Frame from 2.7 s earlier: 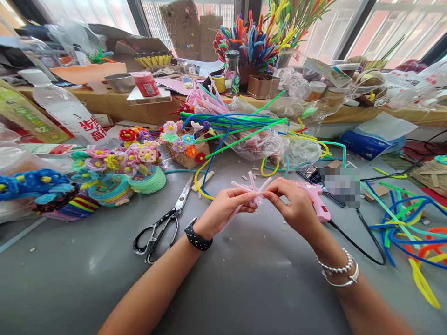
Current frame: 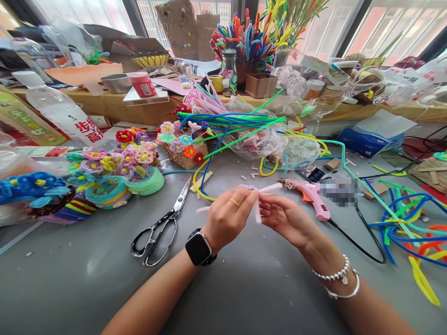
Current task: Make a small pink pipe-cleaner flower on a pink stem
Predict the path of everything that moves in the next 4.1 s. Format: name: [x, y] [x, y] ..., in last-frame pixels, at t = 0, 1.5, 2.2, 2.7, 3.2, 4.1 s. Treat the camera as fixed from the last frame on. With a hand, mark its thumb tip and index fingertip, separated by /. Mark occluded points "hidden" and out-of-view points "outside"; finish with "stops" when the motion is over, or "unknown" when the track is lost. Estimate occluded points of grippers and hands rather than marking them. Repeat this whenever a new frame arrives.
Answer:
pink pipe-cleaner flower: [256, 194] [257, 192] [258, 184] [251, 191] [252, 190] [255, 227]
left hand: [251, 203]/[262, 194] [255, 196]/[258, 196] [252, 191]/[253, 190] [249, 187]/[254, 192] [254, 191]/[251, 191] [264, 236]/[259, 237]
right hand: [262, 196]/[262, 203] [260, 193]/[263, 199] [265, 186]/[267, 189] [266, 187]/[261, 188] [263, 190]/[262, 193] [257, 216]/[262, 223]

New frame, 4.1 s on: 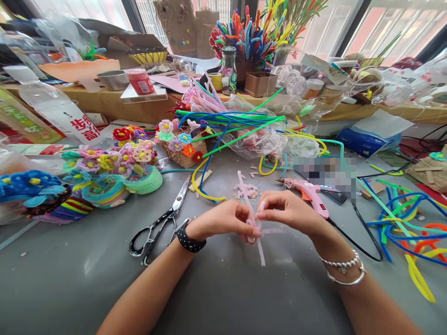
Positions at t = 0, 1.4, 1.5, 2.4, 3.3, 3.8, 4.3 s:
pink pipe-cleaner flower: [254, 226] [253, 191] stops
left hand: [264, 235]/[258, 236] [251, 190]/[254, 193] [252, 190]/[253, 192] [250, 189]/[252, 188] [249, 188]/[246, 189] [253, 192]/[245, 187] [251, 192]/[242, 186]
right hand: [257, 215]/[261, 222] [263, 196]/[258, 192] [263, 197]/[257, 193] [261, 194]/[259, 184] [258, 197]/[253, 189] [260, 197]/[252, 198] [257, 193]/[257, 194]

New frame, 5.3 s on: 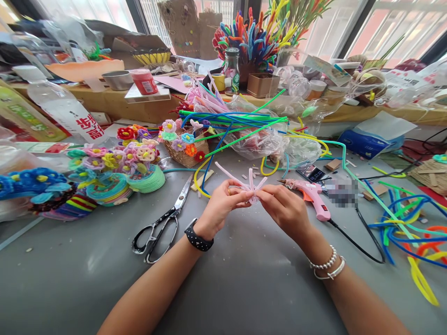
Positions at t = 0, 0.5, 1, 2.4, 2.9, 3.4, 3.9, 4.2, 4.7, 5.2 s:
left hand: [254, 193]/[244, 187] [254, 194]/[252, 189] [253, 193]/[241, 188] [255, 191]/[238, 186] [256, 197]/[244, 188] [255, 191]/[239, 185] [256, 191]/[240, 187] [257, 194]/[241, 191] stops
right hand: [264, 198]/[256, 195] [268, 200]/[257, 197] [263, 200]/[256, 195] [262, 197]/[257, 193] [260, 198]/[256, 202] [263, 193]/[265, 200] [260, 194]/[261, 200] [259, 198]/[264, 203] [261, 194]/[262, 197] [263, 190]/[264, 196]

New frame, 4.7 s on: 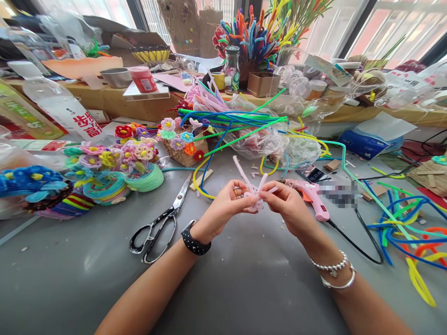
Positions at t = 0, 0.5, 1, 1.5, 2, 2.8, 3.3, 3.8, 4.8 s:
left hand: [260, 199]/[249, 191] [258, 196]/[240, 185] [252, 190]/[239, 181] [254, 191]/[243, 184] [252, 191]/[240, 181] [253, 191]/[240, 180] [252, 190]/[241, 180] [253, 190]/[242, 179] [252, 192]/[243, 184]
right hand: [260, 195]/[261, 197] [262, 190]/[263, 197] [262, 198]/[259, 189] [266, 191]/[267, 187] [266, 193]/[263, 192] [265, 197]/[253, 192] [264, 198]/[253, 195] [262, 193]/[260, 193] [266, 197]/[254, 193]

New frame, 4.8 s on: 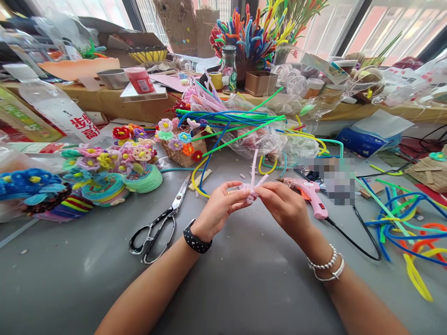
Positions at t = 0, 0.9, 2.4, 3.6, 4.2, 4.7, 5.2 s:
left hand: [250, 191]/[241, 184] [249, 197]/[239, 198] [252, 194]/[232, 196] [254, 191]/[240, 184] [254, 193]/[242, 185] [249, 188]/[238, 183] [250, 188]/[238, 183]
right hand: [264, 196]/[252, 192] [251, 195]/[255, 204] [256, 196]/[258, 201] [268, 183]/[266, 185] [266, 187]/[266, 188] [267, 192]/[261, 189] [263, 198]/[251, 194]

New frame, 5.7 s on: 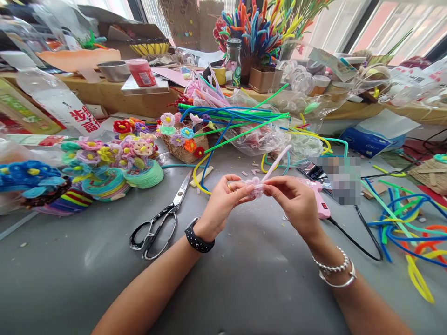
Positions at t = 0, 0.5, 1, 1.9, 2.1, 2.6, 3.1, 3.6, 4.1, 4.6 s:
left hand: [254, 186]/[240, 180] [254, 189]/[243, 181] [255, 190]/[240, 184] [251, 192]/[244, 187] [252, 186]/[235, 180] [250, 193]/[247, 188] [252, 189]/[237, 182] [252, 193]/[245, 186] [253, 186]/[234, 182] [263, 197]/[261, 194]
right hand: [267, 188]/[265, 186] [268, 189]/[263, 190] [269, 195]/[258, 192] [259, 191]/[264, 203] [264, 192]/[262, 185] [259, 195]/[258, 199] [266, 187]/[260, 194] [260, 196]/[257, 197] [263, 190]/[261, 193] [262, 190]/[262, 194]

